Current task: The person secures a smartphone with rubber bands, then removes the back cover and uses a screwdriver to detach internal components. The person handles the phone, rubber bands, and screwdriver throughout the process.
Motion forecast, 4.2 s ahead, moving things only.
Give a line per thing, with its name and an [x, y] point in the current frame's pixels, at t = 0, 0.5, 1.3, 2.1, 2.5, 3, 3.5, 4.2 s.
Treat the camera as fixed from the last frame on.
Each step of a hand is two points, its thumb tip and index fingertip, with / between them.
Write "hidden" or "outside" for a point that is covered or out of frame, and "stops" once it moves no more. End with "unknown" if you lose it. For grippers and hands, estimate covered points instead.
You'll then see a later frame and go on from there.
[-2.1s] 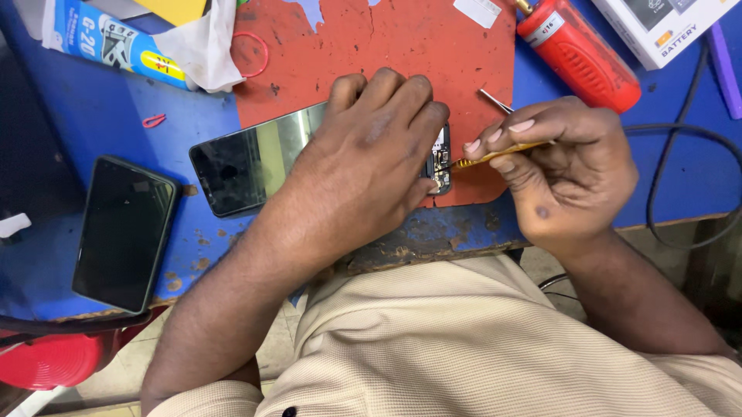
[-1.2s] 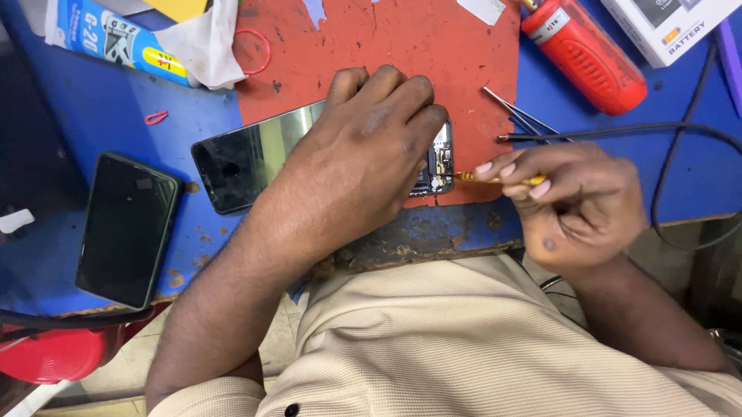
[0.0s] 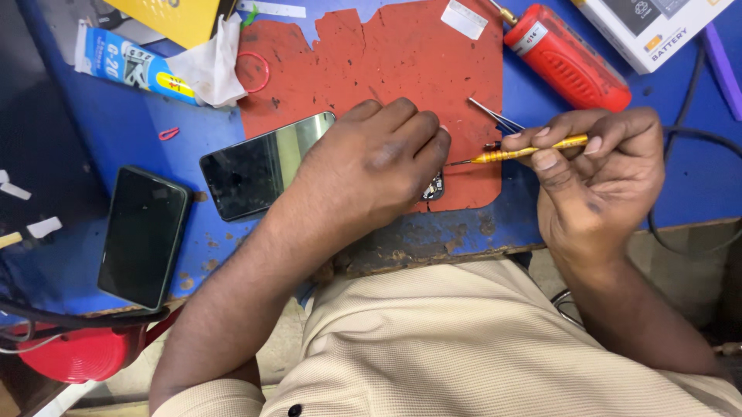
gold precision screwdriver: [527, 151] [537, 146] [442, 187] hidden hidden hidden [462, 188] [520, 155]
opened phone body with battery: [431, 185] [380, 168] [374, 163] [378, 167] [380, 166] [379, 167] [373, 167] [370, 164]
left hand: [419, 168]/[431, 142] [379, 80]/[381, 44] [405, 218]/[412, 186] [420, 199]/[420, 186] [419, 200]/[422, 175] [420, 197]/[424, 174] [419, 187]/[426, 168] [440, 188]/[432, 137]
right hand: [543, 148]/[595, 142] [551, 145]/[608, 123] [445, 213]/[451, 189] [446, 224]/[425, 190] [454, 190]/[437, 191] [442, 190]/[430, 197] [493, 183]/[497, 174] [520, 160]/[552, 138]

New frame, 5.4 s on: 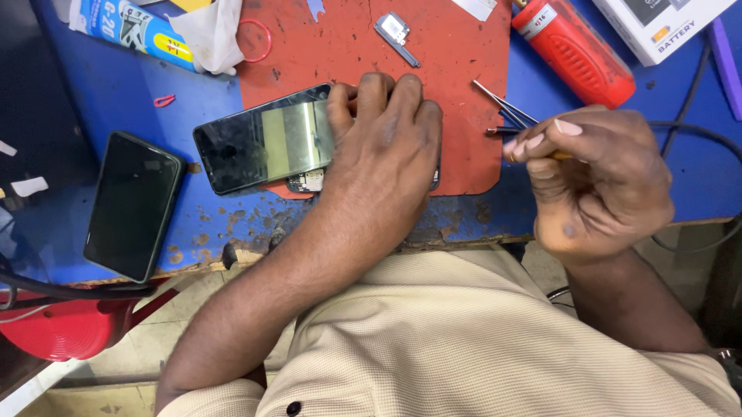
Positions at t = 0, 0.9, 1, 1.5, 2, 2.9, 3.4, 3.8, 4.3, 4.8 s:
gold precision screwdriver: [556, 154] [469, 159] [465, 154] [463, 152] hidden hidden [454, 150] [464, 161] [467, 173] [459, 190]
small circuit board: [434, 160] [434, 160] [434, 160] [434, 160] [421, 173] [424, 177] [428, 175] [430, 175] [422, 169] [420, 171]
left hand: [410, 156]/[421, 124] [445, 174]/[414, 130] [432, 163]/[414, 126] [402, 174]/[426, 148] [416, 220]/[430, 196] [414, 219]/[423, 196] [417, 197]/[424, 173] [422, 196]/[420, 172] [417, 193]/[409, 171] [423, 192]/[411, 176]
right hand: [523, 155]/[549, 128] [440, 192]/[450, 136] [442, 183]/[449, 134] [450, 164]/[446, 144] [453, 158]/[438, 140] [444, 162]/[438, 148] [435, 157]/[432, 134] [433, 158]/[441, 134] [439, 160]/[443, 139] [432, 167]/[444, 152]

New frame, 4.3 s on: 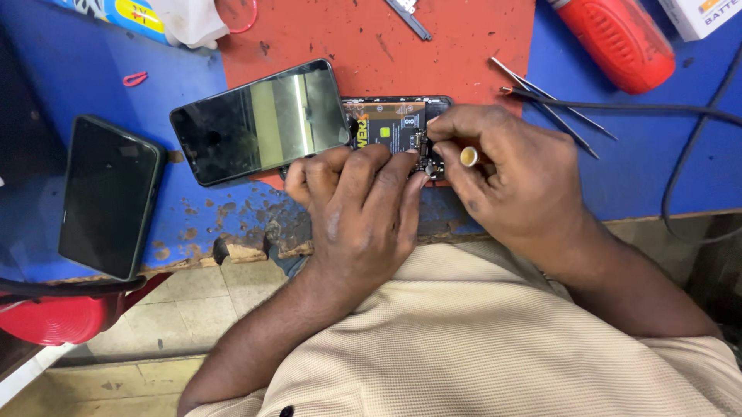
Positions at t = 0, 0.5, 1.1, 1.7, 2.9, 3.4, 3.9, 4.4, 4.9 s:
gold precision screwdriver: [471, 156] [460, 176] [460, 184] [481, 202] [485, 206] [487, 203] [486, 199] [483, 199] [513, 98]
opened phone body with battery: [369, 139] [368, 135] [369, 137] [364, 144] [342, 151] stops
small circuit board: [423, 153] [423, 155] [427, 159] [415, 166] [402, 198] [409, 195] [409, 187] [409, 186] [383, 181]
left hand: [416, 179]/[407, 155] [422, 177]/[408, 160] [414, 177]/[413, 159] [401, 187]/[388, 181] [390, 221]/[382, 203] [394, 206]/[386, 182] [402, 202]/[386, 180] [400, 200]/[387, 180] [369, 197]/[361, 177]
right hand: [439, 142]/[445, 119] [432, 150]/[446, 133] [433, 152]/[451, 134] [459, 181]/[443, 156] [463, 164]/[447, 150] [434, 188]/[442, 161] [434, 187]/[448, 160] [433, 185]/[443, 158] [530, 111]/[520, 78]

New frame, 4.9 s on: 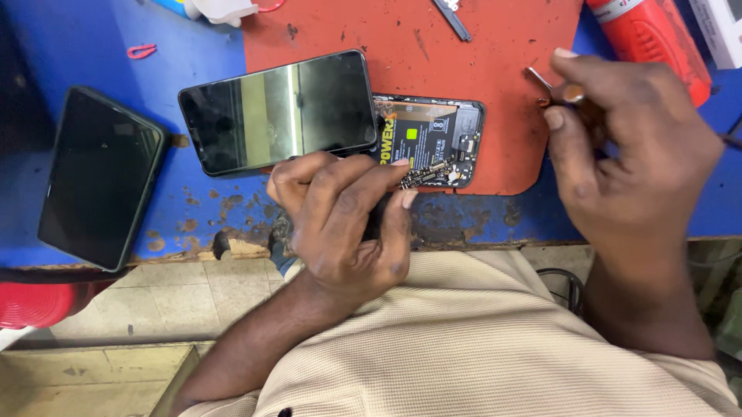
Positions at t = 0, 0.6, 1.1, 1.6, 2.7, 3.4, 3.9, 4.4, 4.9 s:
gold precision screwdriver: [577, 100] hidden hidden [553, 128] stops
small circuit board: [424, 175] [411, 177] [417, 177] [417, 179] [425, 179] [426, 174] [442, 177] stops
left hand: [400, 190]/[399, 169] [392, 192]/[382, 172] [397, 192]/[389, 172] [398, 198]/[391, 172] [400, 192]/[397, 171] [401, 187]/[398, 165] [414, 190]/[416, 163] [415, 193]/[423, 163] [418, 191]/[423, 161]
right hand: [572, 115]/[571, 81] [560, 122]/[554, 92] [549, 133]/[544, 118] [465, 168]/[474, 150] [464, 167]/[471, 150] [471, 168]/[473, 149] [461, 186]/[490, 137] [456, 181]/[485, 144] [455, 183]/[488, 148]

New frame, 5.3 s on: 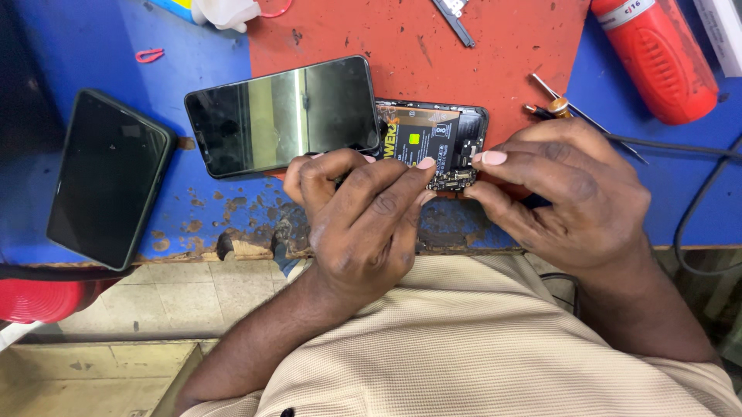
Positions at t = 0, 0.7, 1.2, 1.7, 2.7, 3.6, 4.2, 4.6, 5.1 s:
opened phone body with battery: [397, 142] [397, 142] [397, 142] [397, 142] [397, 142] [397, 142] [397, 156] [408, 156] [411, 156]
phone display panel with silver back: [282, 117] [282, 117] [282, 117] [282, 117] [277, 143] [459, 244] [599, 188] [591, 195] [583, 200]
small circuit board: [451, 180] [451, 180] [458, 191] [549, 84] [517, 91] [520, 85] stops
left hand: [421, 193]/[426, 162] [417, 193]/[425, 163] [429, 206]/[436, 179] [257, 186]/[161, 117] [266, 202]/[199, 89] [306, 282]/[310, 264] [356, 209]/[327, 100] [367, 217]/[355, 133] [375, 208]/[366, 155]
right hand: [460, 185]/[495, 151] [460, 184]/[493, 149] [463, 187]/[481, 177] [557, 140]/[566, 138] [509, 152]/[514, 126] [428, 260]/[443, 132] [479, 222]/[548, 109] [488, 222]/[565, 111] [484, 217]/[558, 114]

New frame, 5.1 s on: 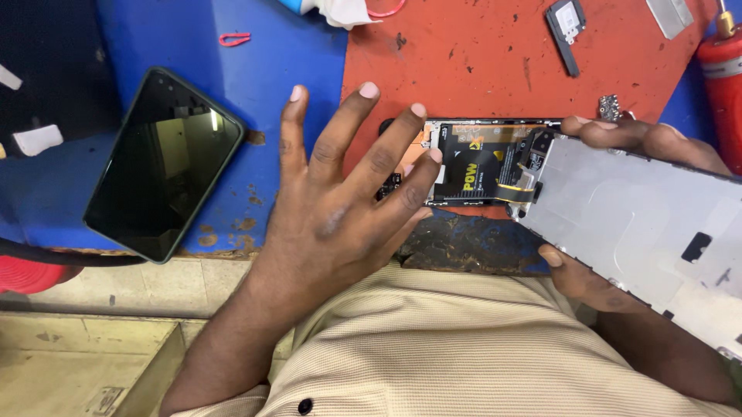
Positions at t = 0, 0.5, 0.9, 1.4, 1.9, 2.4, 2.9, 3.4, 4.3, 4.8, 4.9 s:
gold precision screwdriver: hidden hidden hidden hidden hidden hidden hidden [719, 184] outside outside [672, 242]
opened phone body with battery: [466, 162] [465, 159] [470, 157] [470, 157] [471, 158] [473, 159] [405, 137] [450, 160] [450, 160] [450, 160] [430, 169]
phone display panel with silver back: [649, 232] [648, 227] [656, 228] [655, 229] [653, 229] [654, 196] [605, 167] [597, 112] [565, 175] [564, 191] [564, 191]
red gas torch: [725, 95] [725, 95] [725, 95] [725, 95] [725, 95] [725, 95] [725, 95] [725, 95] outside outside outside
left hand: [423, 213]/[429, 160] [420, 211]/[423, 173] [384, 171]/[383, 156] [378, 171]/[383, 156] [378, 173]/[383, 156] [385, 179]/[388, 159] [537, 233]/[622, 111] [520, 195]/[558, 17] [495, 204]/[623, 130] [467, 249]/[515, 132] [447, 240]/[471, 127]
right hand: [539, 235]/[653, 147] [539, 236]/[662, 138] [549, 234]/[674, 136] [541, 236]/[666, 145] [546, 242]/[664, 130] [553, 233]/[679, 110] [565, 223]/[644, 108] [644, 176]/[700, 143] [726, 130]/outside outside [650, 235]/[717, 209]

